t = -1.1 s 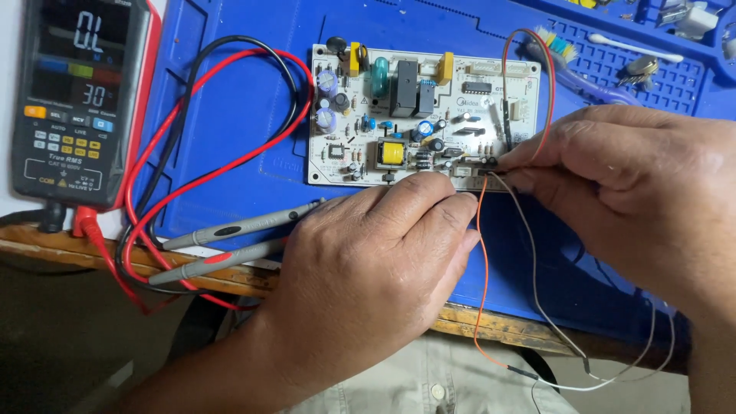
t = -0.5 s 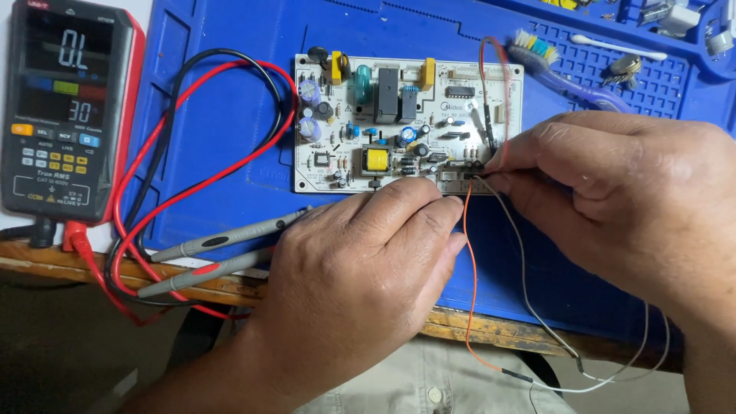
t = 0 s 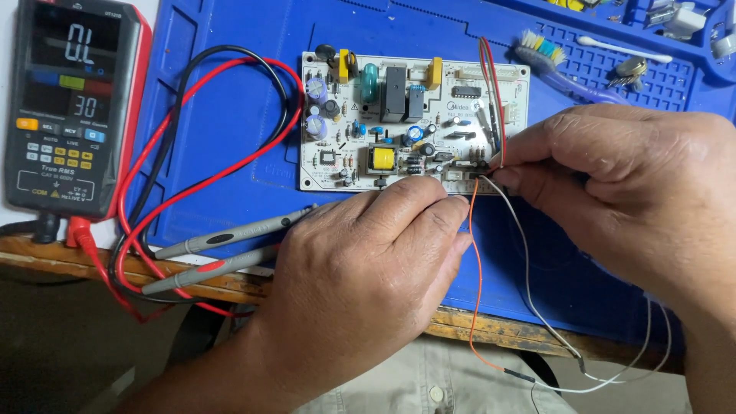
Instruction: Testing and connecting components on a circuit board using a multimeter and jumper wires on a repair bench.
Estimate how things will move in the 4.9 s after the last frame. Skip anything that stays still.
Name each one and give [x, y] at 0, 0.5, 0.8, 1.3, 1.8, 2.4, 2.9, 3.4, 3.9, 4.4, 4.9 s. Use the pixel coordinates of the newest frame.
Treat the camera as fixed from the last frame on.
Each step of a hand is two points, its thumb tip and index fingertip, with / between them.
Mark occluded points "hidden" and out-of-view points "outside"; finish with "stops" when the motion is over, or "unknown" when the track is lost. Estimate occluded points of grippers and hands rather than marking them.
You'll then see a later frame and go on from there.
pair of grey multimeter probes: [224, 252] [224, 252] [224, 252] [224, 252] [224, 252] [224, 252] [224, 252] [224, 252] [224, 252] [301, 230] [249, 233]
red and brown jumper wire: [495, 86] [480, 93] [489, 94] [507, 88] [501, 91] [502, 100] [499, 97] [476, 108] stops
potentiometer with blue and black wires: hidden hidden hidden hidden hidden hidden hidden hidden [623, 120] [617, 121] [626, 137]
left hand: [461, 220]/[454, 214] [463, 221]/[455, 214] [462, 227]/[457, 212] [466, 227]/[466, 210] [473, 225]/[475, 208] [469, 228]/[469, 210] [464, 228]/[470, 211] [468, 233]/[473, 226] [474, 239]/[484, 233] [340, 252]/[334, 216] [266, 259]/[267, 207]
right hand: [494, 166]/[502, 155] [488, 168]/[502, 157] [491, 173]/[496, 164] [507, 172]/[502, 157] [516, 172]/[513, 155] [487, 179]/[494, 168] [490, 189]/[490, 171] [546, 258]/[548, 211] [596, 187]/[594, 175] [657, 199]/[630, 139] outside/[729, 199]

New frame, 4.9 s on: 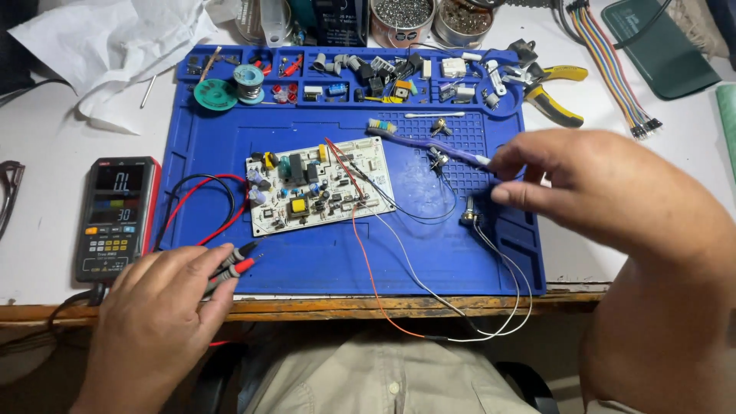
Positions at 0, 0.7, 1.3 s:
pair of grey multimeter probes: [221, 271] [171, 201] [143, 221]
potentiometer with white wires: [469, 215] [484, 197] [442, 164]
left hand: [230, 282]/[227, 247] [185, 205]/[163, 172] [250, 290]/[245, 270]
right hand: [498, 201]/[498, 179] [481, 214]/[498, 195] [437, 179]/[434, 163]

